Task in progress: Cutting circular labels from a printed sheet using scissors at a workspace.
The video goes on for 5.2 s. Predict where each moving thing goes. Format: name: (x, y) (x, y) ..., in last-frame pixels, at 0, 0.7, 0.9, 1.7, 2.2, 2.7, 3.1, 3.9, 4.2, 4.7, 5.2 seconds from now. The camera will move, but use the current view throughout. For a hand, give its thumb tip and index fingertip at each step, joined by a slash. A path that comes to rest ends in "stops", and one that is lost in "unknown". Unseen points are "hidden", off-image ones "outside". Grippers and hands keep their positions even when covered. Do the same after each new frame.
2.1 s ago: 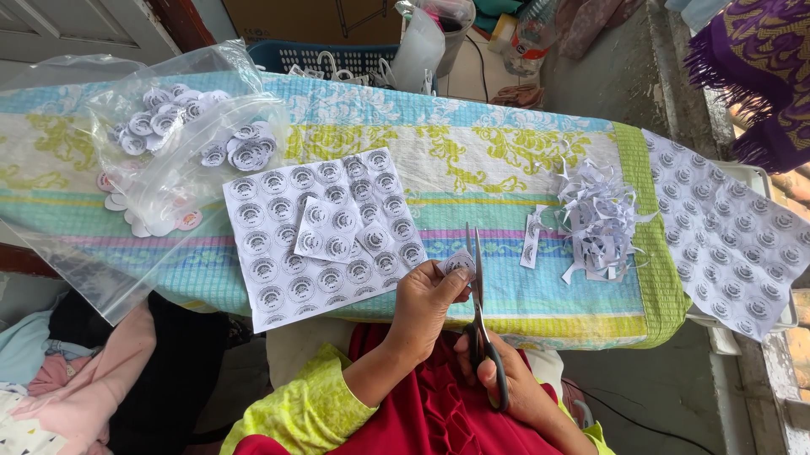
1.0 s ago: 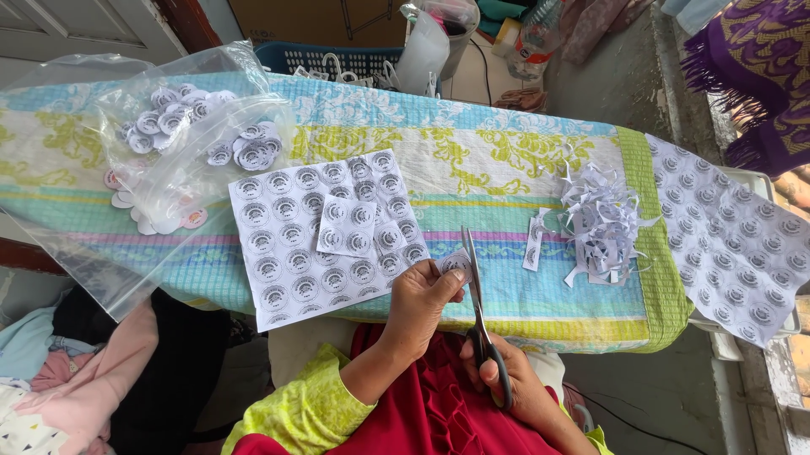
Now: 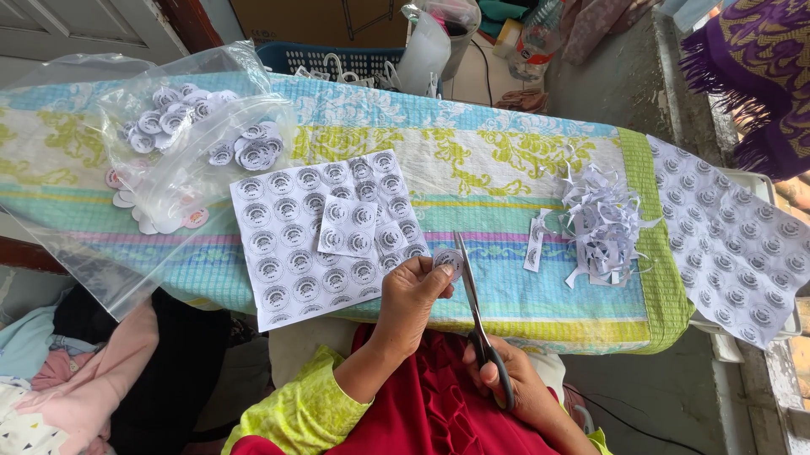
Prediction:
round printed paper label: (447, 263) (442, 261) (442, 261) (437, 259) (434, 257) (428, 257) (429, 256) (428, 255) (403, 242) (444, 269) (453, 276)
left hand: (448, 268)/(447, 276) (443, 265)/(443, 272) (441, 263)/(441, 270) (434, 259)/(432, 265) (432, 258)/(428, 265) (427, 255)/(420, 266) (437, 259)/(439, 262) (435, 261)/(435, 267) (409, 246)/(408, 255) (454, 277)/(449, 287) (460, 282)/(448, 298)
right hand: (489, 367)/(467, 364) (487, 367)/(467, 365) (487, 366)/(468, 366) (487, 367)/(467, 369) (484, 368)/(469, 370) (483, 369)/(471, 373) (481, 367)/(465, 370) (482, 376)/(451, 361) (501, 383)/(466, 366) (502, 374)/(462, 367) (499, 365)/(459, 353)

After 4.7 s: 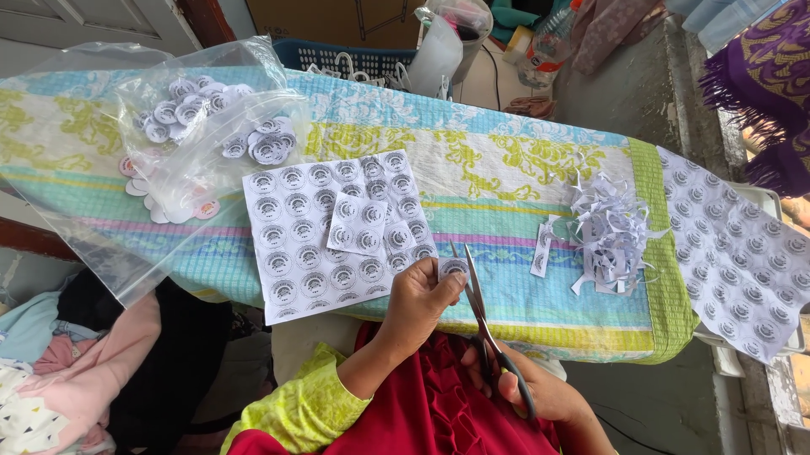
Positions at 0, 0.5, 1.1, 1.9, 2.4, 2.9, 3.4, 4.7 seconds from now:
right hand: (508, 375)/(466, 367) (506, 366)/(464, 354) (506, 365)/(469, 359) (506, 364)/(473, 362) (506, 366)/(476, 364) (505, 365)/(477, 365) (505, 366)/(477, 366) (490, 371)/(464, 366)

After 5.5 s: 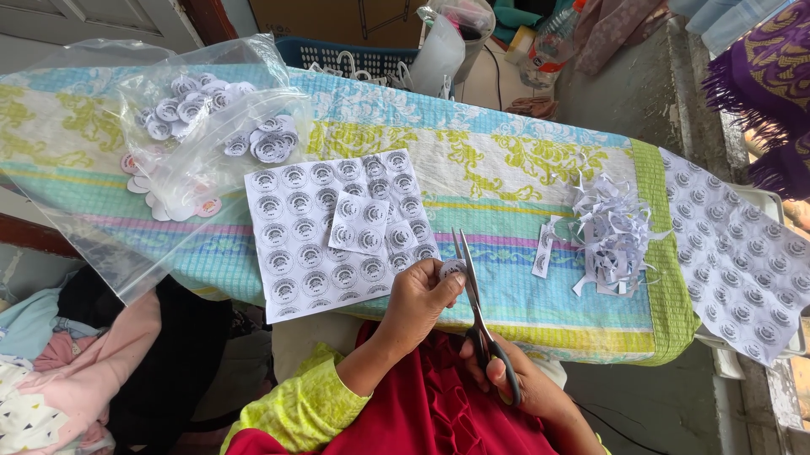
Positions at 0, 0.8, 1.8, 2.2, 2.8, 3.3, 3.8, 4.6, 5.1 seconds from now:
round printed paper label: (453, 269) (452, 268) (449, 265) (447, 264) (444, 263) stops
left hand: (461, 277)/(451, 291) (456, 276)/(447, 288) (449, 272)/(445, 285) (447, 268)/(445, 281) (444, 267)/(440, 279) (441, 264)/(438, 276) (440, 263)/(436, 274) stops
right hand: (497, 362)/(464, 360) (500, 364)/(467, 361) (499, 365)/(471, 364) (500, 367)/(473, 366) (501, 367)/(476, 368) (498, 367)/(479, 370) (499, 368)/(480, 372) (501, 368)/(489, 378) (498, 365)/(489, 375)

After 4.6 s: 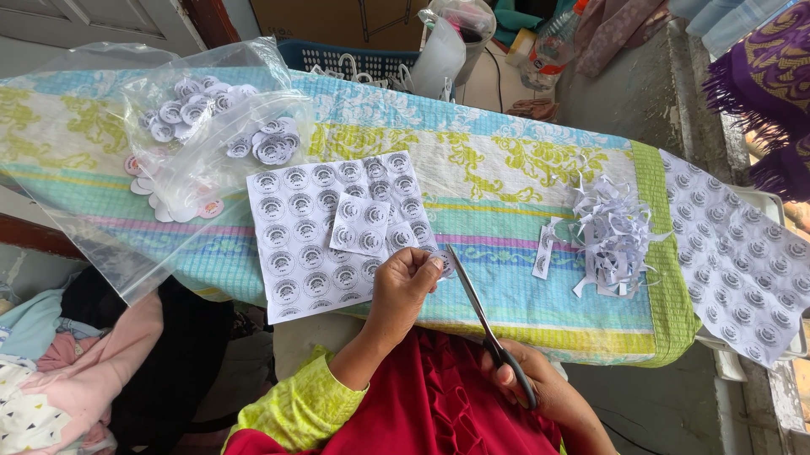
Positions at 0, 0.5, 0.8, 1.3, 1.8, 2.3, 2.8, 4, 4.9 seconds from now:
black-handled scissors: (489, 334) (488, 333) (512, 325) (520, 222) (458, 212) (463, 206) (511, 186) (505, 181) (487, 314)
round printed paper label: (439, 263) (439, 261) (439, 260) hidden hidden hidden (397, 269) (279, 144) (282, 141)
small four-label paper piece: (361, 225) (361, 225) (361, 225) (361, 225) (361, 225) (361, 225) (361, 225) (361, 225) (383, 212)
left hand: (439, 261)/(436, 271) (439, 261)/(435, 270) (435, 261)/(432, 268) (455, 278)/(454, 280) (393, 264)/(388, 262) (400, 255)/(396, 255) (414, 254)/(409, 255) (284, 195)/(295, 157) (383, 232)/(373, 255)
right hand: (501, 368)/(489, 378) (498, 366)/(489, 376) (518, 352)/(494, 360) (485, 265)/(507, 242) (466, 241)/(469, 217) (468, 233)/(473, 214) (509, 215)/(523, 193) (508, 213)/(520, 199) (493, 360)/(468, 337)

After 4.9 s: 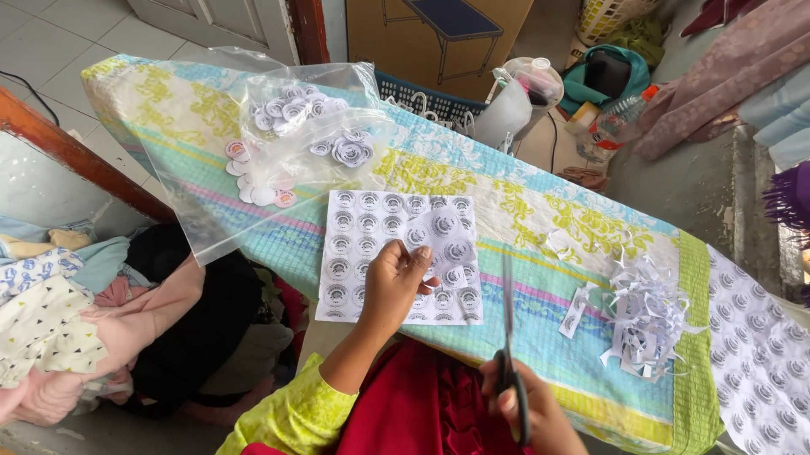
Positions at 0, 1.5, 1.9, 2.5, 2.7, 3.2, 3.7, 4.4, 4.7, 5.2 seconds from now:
black-handled scissors: (508, 354) (494, 365) (486, 354) (488, 350) (488, 350) (488, 349) (486, 349) (484, 353) stops
single printed paper label: (453, 253) (477, 295) (473, 299) (474, 302) (472, 302) (469, 300) (465, 298) (460, 296) stops
small four-label paper piece: (433, 233) (417, 240) stops
left hand: (428, 250)/(414, 270) (475, 294)/(465, 287) (475, 300)/(468, 304) (475, 300)/(468, 308) (473, 299)/(466, 307) (471, 298)/(463, 306) (468, 297)/(460, 304) (462, 295)/(456, 298) (460, 294)/(456, 294) (457, 290)/(454, 294)
right hand: (505, 399)/(483, 373) (491, 410)/(466, 372) (491, 396)/(455, 370) (500, 393)/(459, 374) (502, 394)/(460, 376) (499, 393)/(462, 381) (500, 394)/(463, 385) (498, 396)/(466, 389) stops

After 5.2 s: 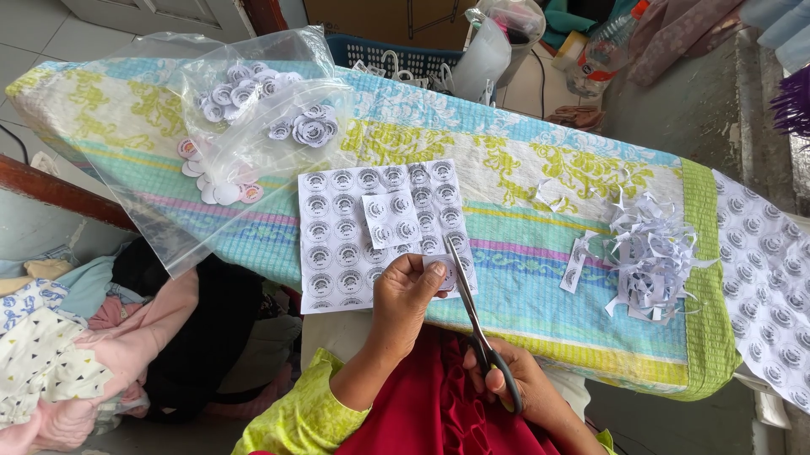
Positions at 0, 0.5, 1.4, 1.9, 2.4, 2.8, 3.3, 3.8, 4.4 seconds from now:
single printed paper label: (439, 272) (435, 271) (430, 267) (437, 257) (457, 271) (455, 273) (451, 275) stops
left hand: (440, 267)/(439, 271) (438, 265)/(437, 270) (435, 266)/(428, 275) (450, 259)/(446, 259) (469, 281)/(468, 282) (467, 279)/(464, 285) (464, 281)/(460, 286) (459, 285)/(457, 289) (455, 283)/(442, 298)

